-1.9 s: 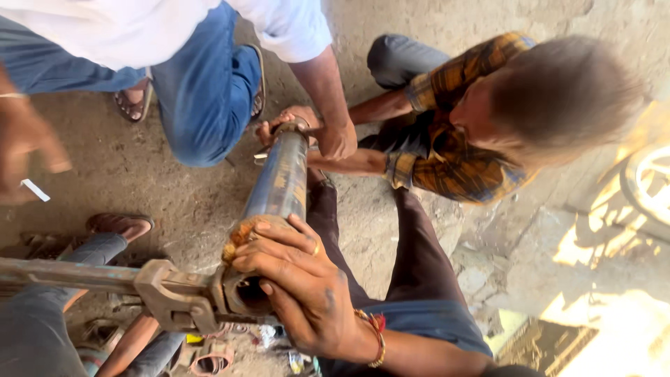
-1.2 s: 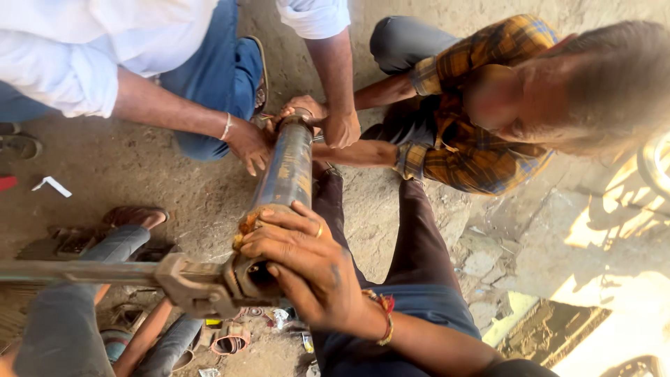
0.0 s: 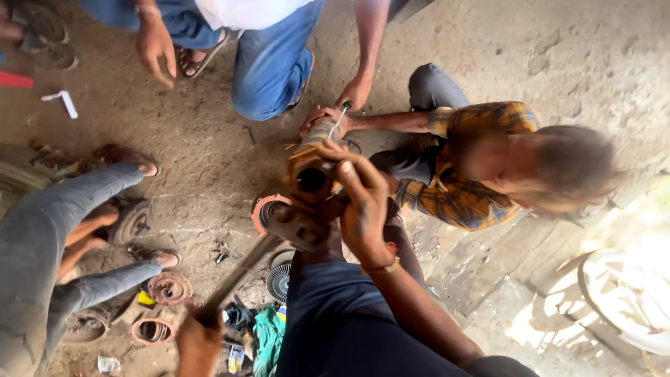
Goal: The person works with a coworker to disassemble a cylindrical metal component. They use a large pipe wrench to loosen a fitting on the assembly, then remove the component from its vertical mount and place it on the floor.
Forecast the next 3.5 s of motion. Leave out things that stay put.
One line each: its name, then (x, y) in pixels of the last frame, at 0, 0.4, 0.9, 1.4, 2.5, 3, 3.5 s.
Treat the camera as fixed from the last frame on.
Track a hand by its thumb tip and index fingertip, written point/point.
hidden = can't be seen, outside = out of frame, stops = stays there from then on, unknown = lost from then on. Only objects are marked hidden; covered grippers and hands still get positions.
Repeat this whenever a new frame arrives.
large steel pipe wrench: (262, 251) (336, 258) (406, 188) (427, 153) (452, 128) (430, 144) (447, 161)
steel pump cylinder with rusty hex fitting: (317, 157) (317, 163) (317, 163) (317, 163) (294, 186) (290, 249) (290, 249)
left hand: (184, 295)/(199, 300) (314, 335)/(315, 348) (452, 232)/(474, 252) (506, 174)/(530, 181) (593, 112)/(604, 103) (562, 127)/(562, 123) (361, 214)/(276, 173)
right hand: (347, 165)/(329, 158) (385, 142)/(367, 144) (321, 58)/(307, 61) (300, 75)/(289, 78) (288, 127)/(290, 134) (433, 176)/(410, 139) (446, 179)/(448, 158)

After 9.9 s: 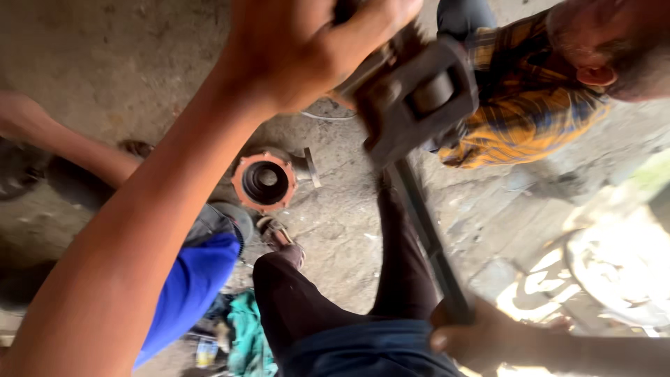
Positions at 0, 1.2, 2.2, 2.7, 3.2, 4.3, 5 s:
large steel pipe wrench: (408, 183) (295, 232) (232, 214) (304, 191) (427, 149) (468, 56) (391, 224)
steel pump cylinder with rusty hex fitting: hidden (333, 45) (326, 64) (314, 72) (344, 76) (373, 37) (373, 37)
right hand: (443, 340)/(443, 330) outside outside/(283, 376) (322, 325)/(350, 323) (446, 227)/(471, 231) (523, 132)/(533, 113) (414, 264)/(432, 260)

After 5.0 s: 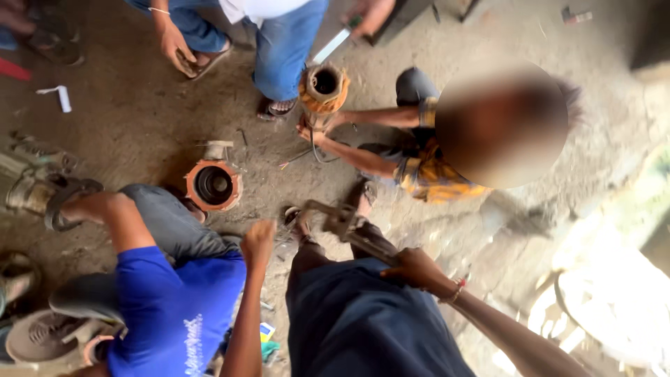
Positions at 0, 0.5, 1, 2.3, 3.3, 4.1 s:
large steel pipe wrench: (364, 241) (430, 280) (367, 229) (281, 190) stops
left hand: (273, 219)/(272, 221) (214, 274)/(220, 285) (280, 319)/(289, 329) (359, 255)/(360, 256) (263, 290)/(266, 292) (271, 278)/(273, 282)
right hand: (383, 273)/(401, 272) (415, 289)/(426, 297) (365, 242)/(382, 247) (337, 225)/(340, 211) (343, 239)/(347, 235) (381, 231)/(383, 232)

